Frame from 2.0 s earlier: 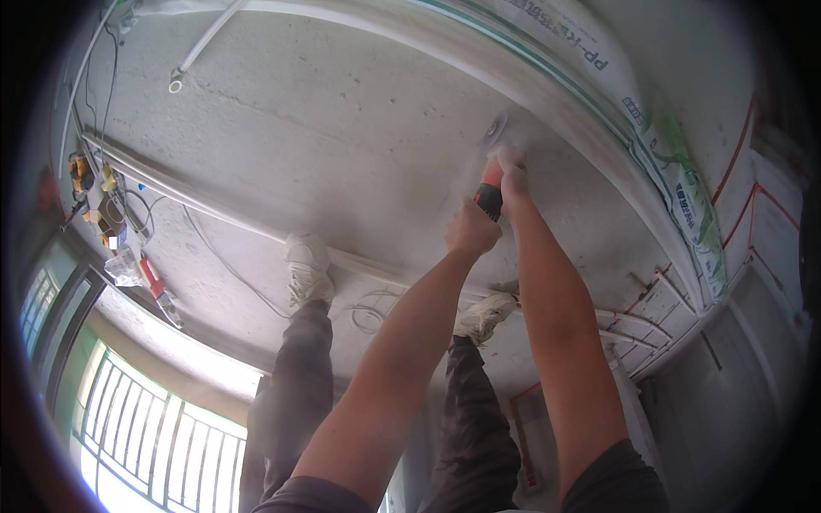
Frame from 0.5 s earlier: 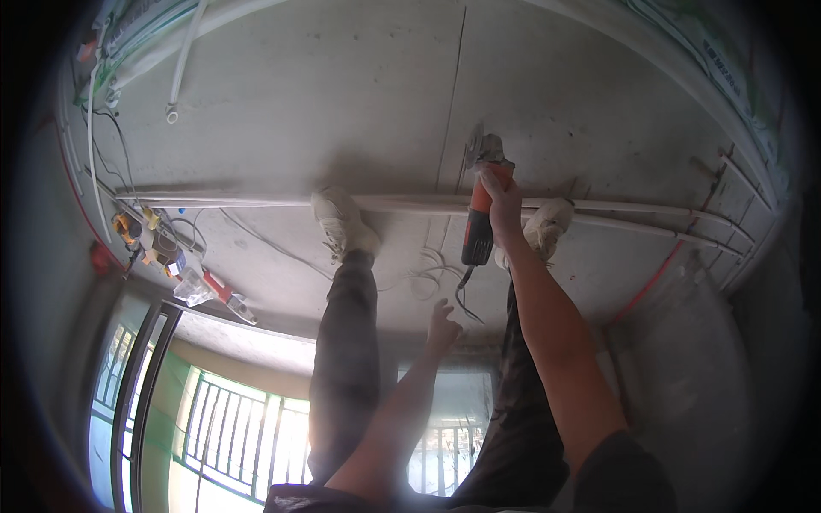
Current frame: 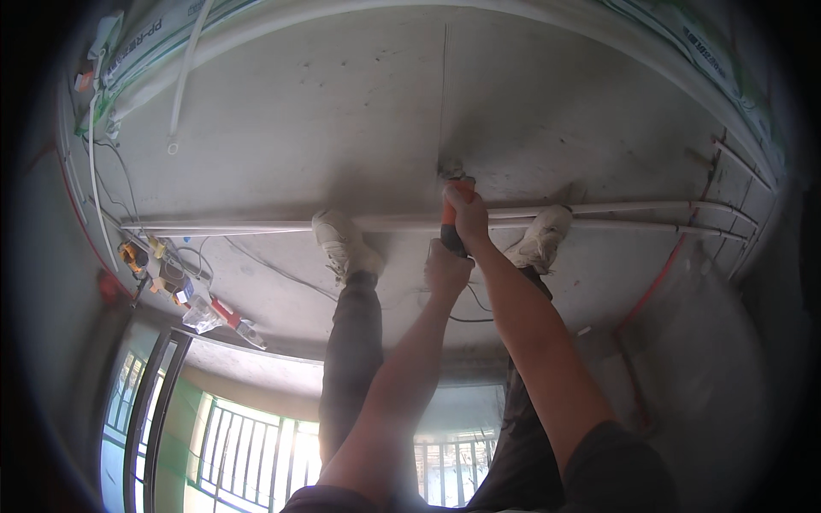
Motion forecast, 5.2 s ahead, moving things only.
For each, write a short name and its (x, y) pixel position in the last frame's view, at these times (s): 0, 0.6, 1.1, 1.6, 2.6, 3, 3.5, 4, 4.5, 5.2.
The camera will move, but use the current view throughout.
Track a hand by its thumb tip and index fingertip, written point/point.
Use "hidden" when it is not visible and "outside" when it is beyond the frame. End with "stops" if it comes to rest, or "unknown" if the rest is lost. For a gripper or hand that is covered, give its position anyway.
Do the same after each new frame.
orange and black angle grinder: (453, 205) (454, 204) (446, 211) (449, 180) (448, 171) (451, 157) (453, 152) (451, 156) (451, 171) (450, 194)
left hand: (473, 260)/(446, 248) (468, 250)/(442, 238) (464, 262)/(440, 251) (467, 231)/(442, 229) (470, 219)/(448, 222) (477, 210)/(456, 206) (481, 200)/(452, 202) (478, 200)/(448, 202) (472, 221)/(454, 220) (470, 238)/(445, 245)
right hand: (451, 187)/(451, 191) (444, 173)/(458, 178) (444, 183)/(451, 188) (440, 166)/(453, 169) (439, 157)/(454, 164) (445, 141)/(466, 148) (444, 135)/(463, 142) (450, 138)/(464, 142) (444, 153)/(456, 158) (445, 177)/(465, 181)

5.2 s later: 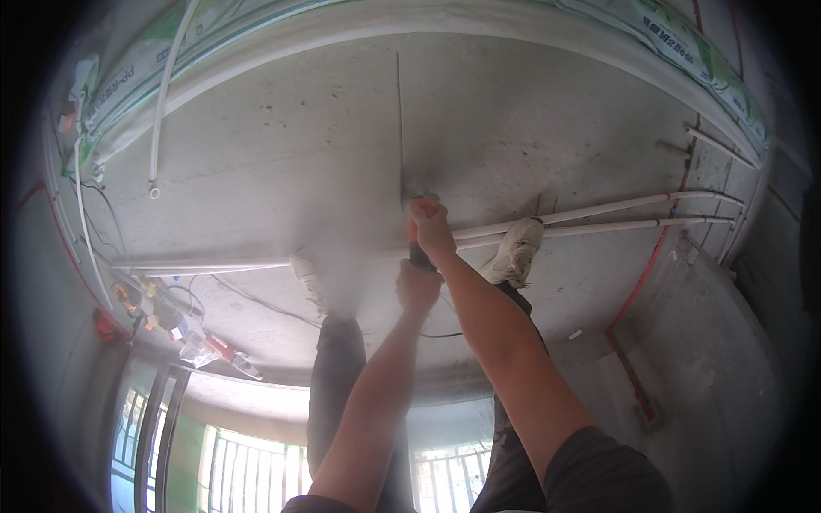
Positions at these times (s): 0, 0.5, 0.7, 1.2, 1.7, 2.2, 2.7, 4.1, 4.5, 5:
orange and black angle grinder: (418, 219) (415, 196) (414, 173) (414, 164) (411, 165) (411, 146) (416, 144) (415, 175) (413, 142) (414, 122)
left hand: (441, 260)/(418, 270) (443, 236)/(419, 243) (445, 218)/(420, 224) (439, 207)/(418, 217) (437, 208)/(417, 217) (441, 195)/(420, 200) (441, 190)/(421, 197) (440, 220)/(421, 226) (438, 193)/(417, 193) (435, 176)/(418, 176)
right hand: (410, 204)/(433, 204) (409, 178)/(430, 182) (406, 157)/(430, 162) (405, 152)/(428, 152) (402, 152)/(429, 152) (407, 131)/(428, 136) (406, 129)/(421, 134) (406, 158)/(430, 163) (404, 123)/(436, 126) (401, 105)/(429, 108)

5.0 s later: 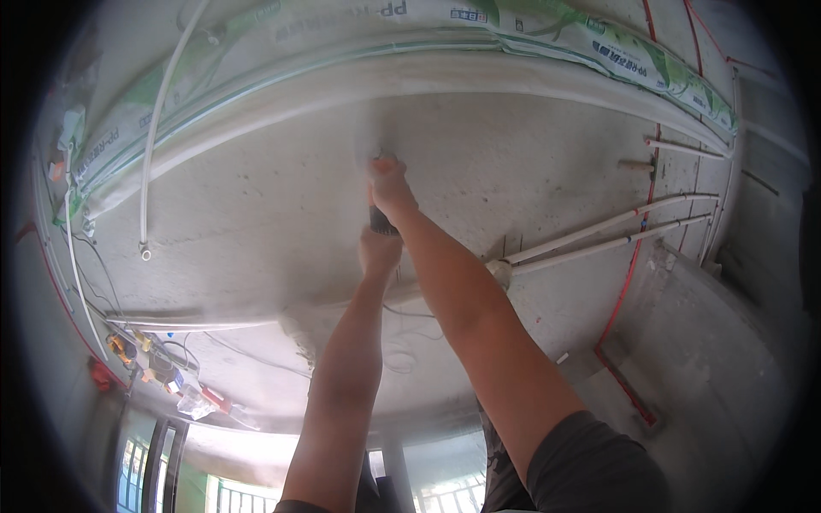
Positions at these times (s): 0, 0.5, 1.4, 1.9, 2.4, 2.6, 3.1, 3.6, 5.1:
orange and black angle grinder: (378, 183) (379, 182) (373, 167) (382, 218) (429, 260) (424, 279) (417, 284) stops
left hand: (401, 234)/(386, 235) (404, 236)/(394, 234) (400, 228)/(391, 226) (410, 263)/(390, 265) (444, 315)/(424, 307) (443, 329)/(424, 323) (441, 329)/(421, 326) (442, 331)/(422, 327) (434, 321)/(419, 315)
right hand: (365, 169)/(392, 167) (367, 170)/(394, 169) (365, 156)/(390, 157) (374, 202)/(399, 202) (422, 242)/(426, 243) (418, 262)/(422, 262) (412, 268)/(415, 268) (414, 268)/(417, 271) (412, 259)/(414, 261)

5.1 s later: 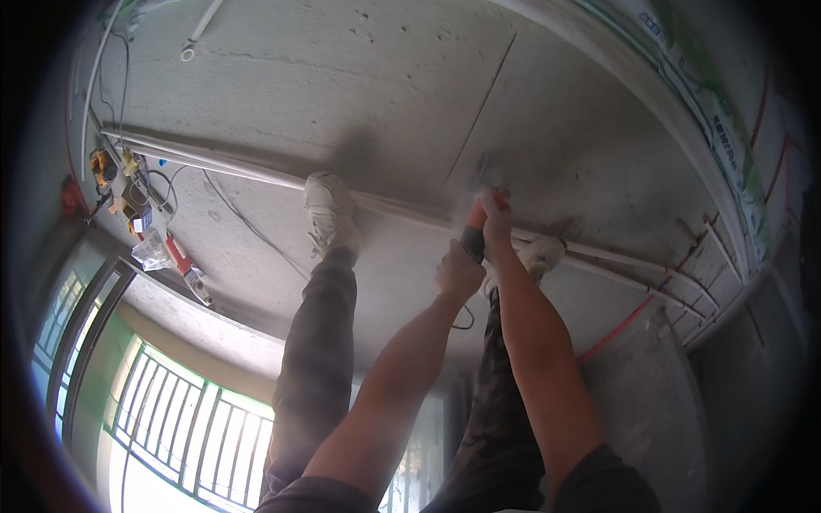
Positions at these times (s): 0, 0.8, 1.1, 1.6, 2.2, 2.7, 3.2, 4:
orange and black angle grinder: (478, 213) (489, 204) (487, 204) (490, 200) (496, 192) (497, 187) (500, 177) (508, 166)
left hand: (476, 266)/(461, 252) (482, 257)/(469, 244) (483, 258)/(469, 244) (487, 255)/(472, 236) (493, 247)/(477, 229) (495, 242)/(478, 220) (496, 234)/(485, 212) (502, 216)/(490, 196)
right hand: (485, 192)/(482, 195) (495, 183)/(492, 191) (498, 180)/(493, 188) (497, 178)/(493, 185) (501, 169)/(498, 176) (503, 164)/(500, 172) (506, 153)/(503, 163) (517, 139)/(512, 151)

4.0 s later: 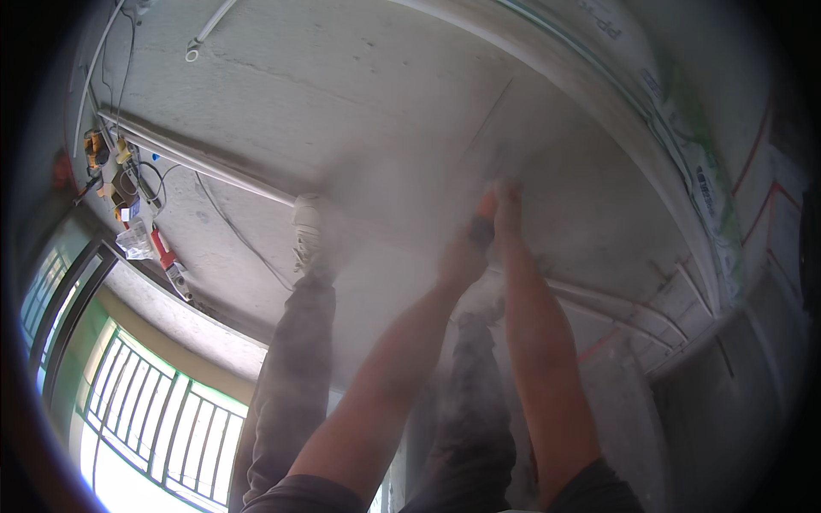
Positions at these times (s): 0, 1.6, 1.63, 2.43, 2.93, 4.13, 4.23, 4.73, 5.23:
orange and black angle grinder: (488, 205) (495, 182) (498, 177) (513, 167) (522, 159) (527, 151) (526, 152) stops
left hand: (477, 251)/(468, 230) (498, 235)/(486, 209) (495, 235)/(485, 208) (508, 225)/(494, 199) (516, 220)/(497, 198) (521, 209)/(506, 184) (520, 211)/(506, 185) (517, 207)/(510, 179) (519, 191)/(513, 174)
right hand: (500, 180)/(493, 191) (511, 157)/(504, 161) (509, 155)/(503, 160) (522, 141)/(521, 150) (530, 134)/(526, 139) (533, 125)/(528, 132) (534, 125)/(530, 132) (530, 132)/(526, 136) (523, 129)/(516, 134)

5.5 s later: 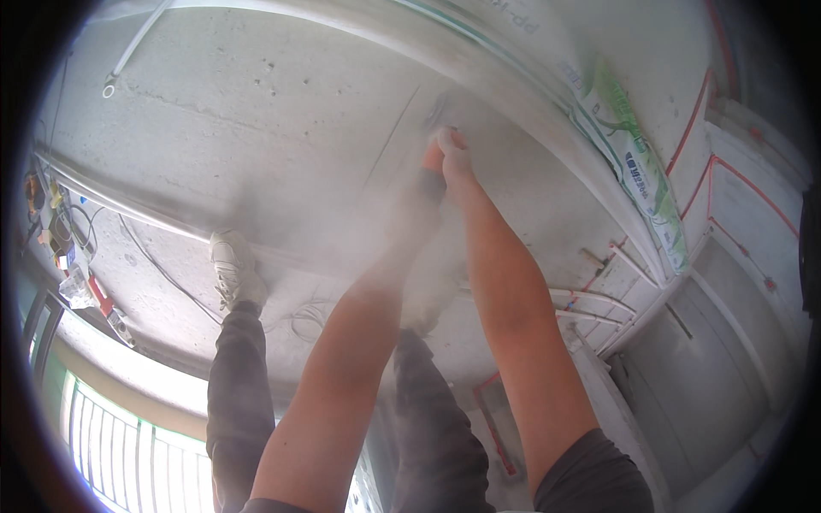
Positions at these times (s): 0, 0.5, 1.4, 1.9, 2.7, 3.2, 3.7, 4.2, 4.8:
orange and black angle grinder: (435, 156) (430, 211) (383, 252) (375, 263) (391, 235) (387, 239) (391, 236) (401, 215) (404, 216)
left hand: (433, 199)/(418, 188) (418, 275)/(404, 255) (381, 305)/(365, 291) (377, 317)/(360, 302) (392, 293)/(373, 274) (386, 294)/(369, 270) (389, 290)/(375, 275) (397, 274)/(381, 256) (396, 268)/(382, 250)
right hand: (442, 130)/(435, 133) (446, 192)/(435, 192) (389, 228)/(385, 235) (382, 241)/(377, 251) (398, 211)/(397, 216) (394, 214)/(394, 220) (401, 209)/(400, 216) (410, 189)/(408, 196) (412, 189)/(410, 197)

